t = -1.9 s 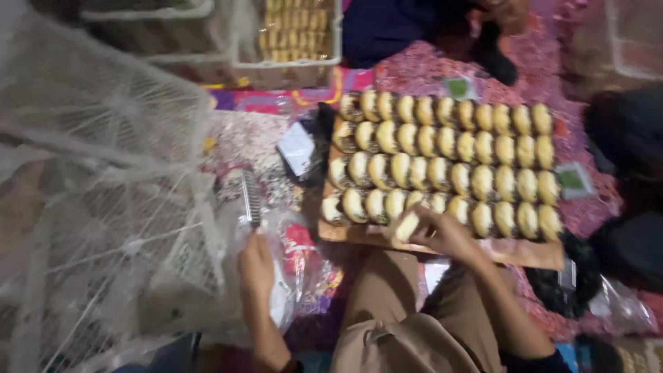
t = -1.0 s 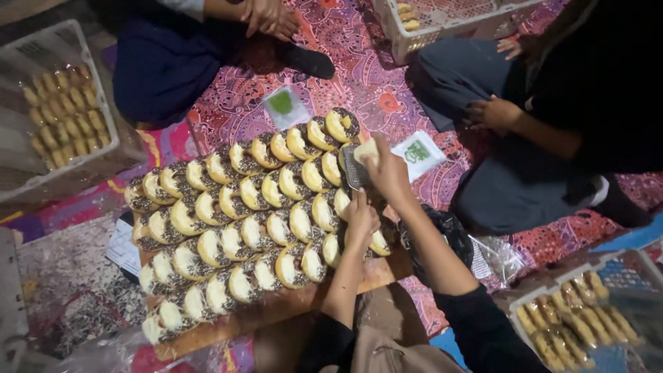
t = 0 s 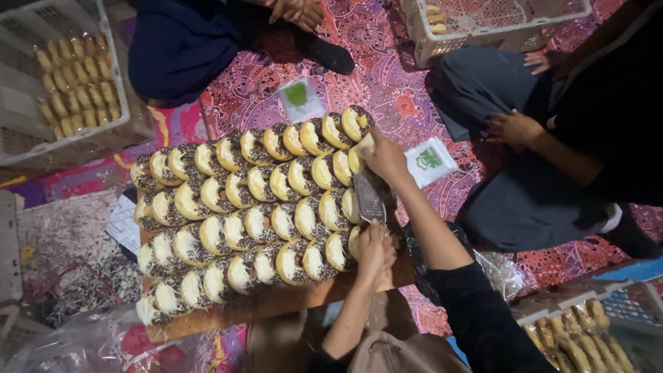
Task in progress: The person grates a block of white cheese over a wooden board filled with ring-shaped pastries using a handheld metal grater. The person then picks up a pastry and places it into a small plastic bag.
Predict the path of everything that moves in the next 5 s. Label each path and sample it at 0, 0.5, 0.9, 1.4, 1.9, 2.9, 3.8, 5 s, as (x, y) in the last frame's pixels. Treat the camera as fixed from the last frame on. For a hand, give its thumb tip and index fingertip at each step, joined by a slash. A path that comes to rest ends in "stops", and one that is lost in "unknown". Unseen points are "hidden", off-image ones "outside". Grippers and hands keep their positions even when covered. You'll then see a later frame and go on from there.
handheld metal grater: (368, 197) (358, 167) (362, 171) (341, 175) (339, 176) (309, 202) (275, 183) (257, 188)
block of white cheese: (365, 145) (366, 155) (365, 155) (357, 154) (345, 155) (323, 162) (282, 179) (257, 186)
left hand: (375, 219)/(382, 236) (370, 194)/(378, 193) (372, 193)/(381, 200) (352, 201)/(363, 213) (352, 199)/(358, 214) (317, 224)/(326, 240) (281, 211)/(290, 216) (264, 215)/(275, 215)
right hand: (365, 150)/(371, 129) (369, 160)/(372, 138) (367, 159)/(369, 139) (358, 155)/(362, 137) (343, 157)/(348, 141) (320, 163)/(328, 144) (283, 182)/(292, 165) (255, 188)/(263, 170)

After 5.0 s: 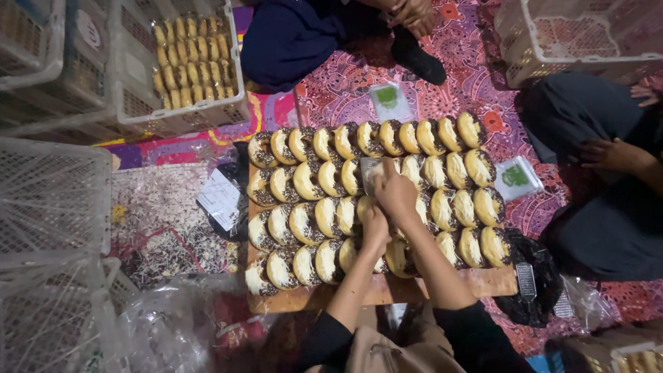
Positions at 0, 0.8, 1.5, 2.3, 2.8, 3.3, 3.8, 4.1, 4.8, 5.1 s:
handheld metal grater: (370, 175) (347, 178) (329, 182) (284, 216) (313, 188) (311, 185) (285, 194) (282, 196) (260, 196) (264, 229)
block of white cheese: (377, 172) (357, 172) (333, 177) (347, 175) (314, 177) hidden hidden hidden hidden hidden
left hand: (374, 202)/(383, 203) (356, 205)/(366, 210) (337, 210)/(350, 216) (290, 248)/(305, 244) (327, 211)/(330, 208) (326, 207)/(330, 205) (297, 218)/(307, 224) (298, 217)/(307, 221) (272, 215)/(282, 213) (272, 255)/(280, 257)
right hand: (377, 174)/(384, 157) (355, 175)/(361, 160) (332, 177)/(343, 158) (340, 170)/(352, 162) (310, 178)/(321, 159) (306, 174)/(312, 161) (289, 182)/(294, 165) (277, 179)/(282, 166) (251, 177)/(259, 170) (255, 178)/(264, 163)

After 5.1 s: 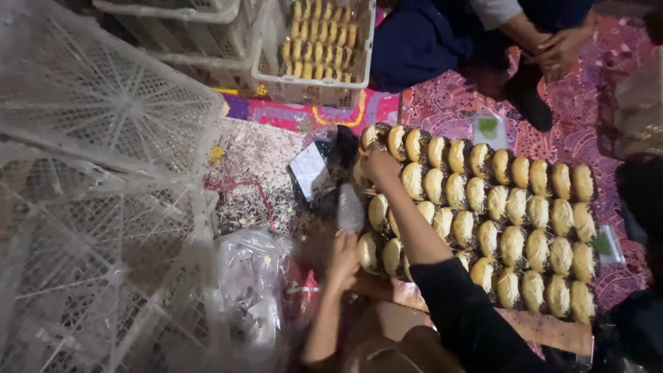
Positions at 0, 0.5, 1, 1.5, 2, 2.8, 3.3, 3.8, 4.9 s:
handheld metal grater: (350, 207) (300, 195) (570, 188) (576, 172) (580, 180) (558, 192) (532, 170) (524, 165) (487, 181)
block of white cheese: hidden (491, 233) (634, 267) (616, 165) (596, 165) (570, 161) (556, 158) (543, 155) (504, 154)
left hand: (351, 233)/(356, 238) (295, 212)/(297, 214) (555, 217)/(562, 227) (581, 198)/(582, 198) (589, 208)/(583, 211) (560, 219)/(562, 230) (537, 196)/(541, 200) (526, 195)/(530, 200) (485, 202)/(486, 212)
right hand: (362, 157)/(372, 147) (490, 233)/(490, 222) (634, 265)/(645, 255) (618, 168)/(627, 155) (595, 166)/(601, 157) (571, 162)/(576, 154) (548, 162)/(556, 154) (547, 156)/(556, 149) (508, 145)/(519, 142)

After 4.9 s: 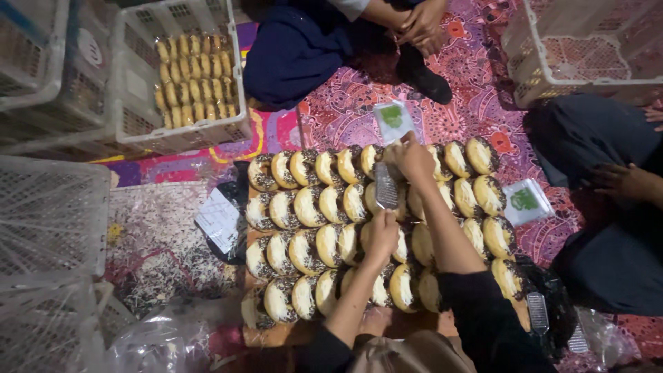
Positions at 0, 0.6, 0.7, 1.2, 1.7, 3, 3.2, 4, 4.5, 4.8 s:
handheld metal grater: (385, 184) (368, 176) (359, 177) (339, 186) (313, 172) (264, 175) (269, 189) (233, 219) (267, 326) outside
block of white cheese: (393, 153) (370, 149) (371, 146) (338, 159) hidden hidden hidden hidden (312, 338) outside
left hand: (389, 207)/(394, 216) (375, 200)/(382, 207) (367, 201)/(374, 206) (352, 206)/(359, 213) (333, 195)/(339, 200) (289, 193)/(295, 193) (290, 210)/(297, 213) (257, 245)/(266, 245) (302, 350)/(306, 339) outside
right hand: (393, 144)/(403, 138) (371, 140)/(378, 134) (370, 141)/(379, 135) (345, 151)/(352, 144) (323, 157)/(330, 151) (272, 159)/(280, 153) (275, 151)/(283, 145) (257, 148)/(268, 144) (321, 312)/(319, 287) outside/(409, 365)

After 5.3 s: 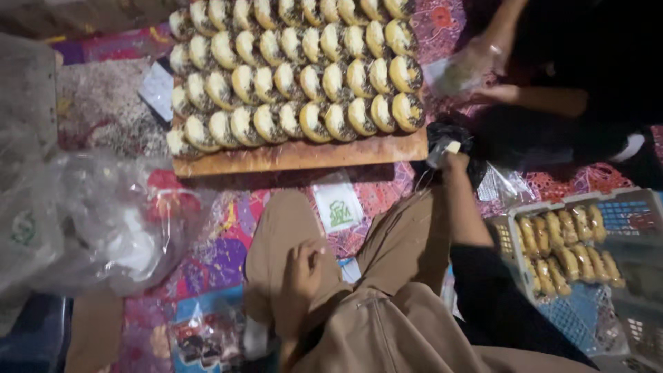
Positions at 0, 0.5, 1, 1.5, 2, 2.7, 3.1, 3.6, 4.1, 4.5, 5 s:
ring pastry with sprinkles and cheese: (384, 113) (384, 113) (384, 113) (384, 113) (409, 119) (344, 206) (311, 199) (319, 217) (308, 239) (315, 227) (286, 253)
small clear plastic bag with green logo: (338, 205) (335, 200) (337, 197) (334, 190) (268, 213) (312, 191) (300, 196) (316, 213) (304, 234) (316, 221) (294, 246)
left hand: (319, 257)/(315, 244) (311, 273)/(306, 261) (327, 205)/(329, 202) (313, 188)/(308, 176) (243, 203)/(256, 194) (273, 186)/(298, 165) (283, 196)/(294, 163) (312, 220)/(312, 205) (284, 231)/(290, 218) (317, 250)/(315, 241) (277, 253)/(275, 250)
right hand: (442, 144)/(445, 144) (345, 200)/(342, 189) (344, 217)/(343, 215) (340, 214)/(337, 207) (394, 130)/(440, 105) (343, 224)/(387, 183) (321, 220)/(365, 177) (346, 208)/(357, 181) (320, 247)/(304, 217) (333, 246)/(323, 235) (342, 249)/(331, 236)

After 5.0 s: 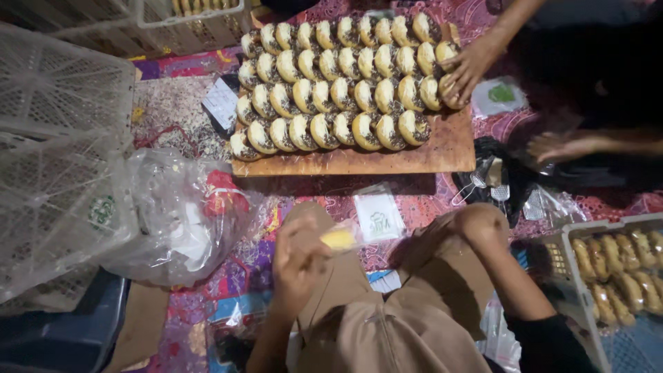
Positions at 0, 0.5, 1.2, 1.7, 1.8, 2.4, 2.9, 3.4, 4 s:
ring pastry with sprinkles and cheese: (338, 239) (320, 249) (327, 193) stops
ring pastry with sprinkles and cheese: (413, 127) (413, 127) (413, 127) (413, 127) (413, 127) (433, 124) (361, 202) (338, 193) (393, 217)
small clear plastic bag with green logo: (341, 238) (320, 252) (329, 194) stops
small clear plastic bag with green logo: (378, 216) (378, 216) (371, 205) (354, 179) (344, 178) (338, 182) (352, 196) (331, 190) (399, 213)
left hand: (325, 245)/(324, 242) (301, 260)/(299, 261) (373, 202)/(371, 202) (335, 171)/(339, 170) (327, 172)/(331, 173) (309, 185)/(324, 180) (325, 193)/(340, 177) (328, 201)/(344, 175) (376, 220)/(373, 213)
right hand: (383, 248)/(374, 234) (343, 250)/(343, 251) (386, 224)/(380, 219) (388, 170)/(399, 165) (399, 134)/(428, 126) (412, 135)/(467, 111) (365, 221)/(387, 169) (374, 204)/(386, 158) (399, 207)/(391, 188)

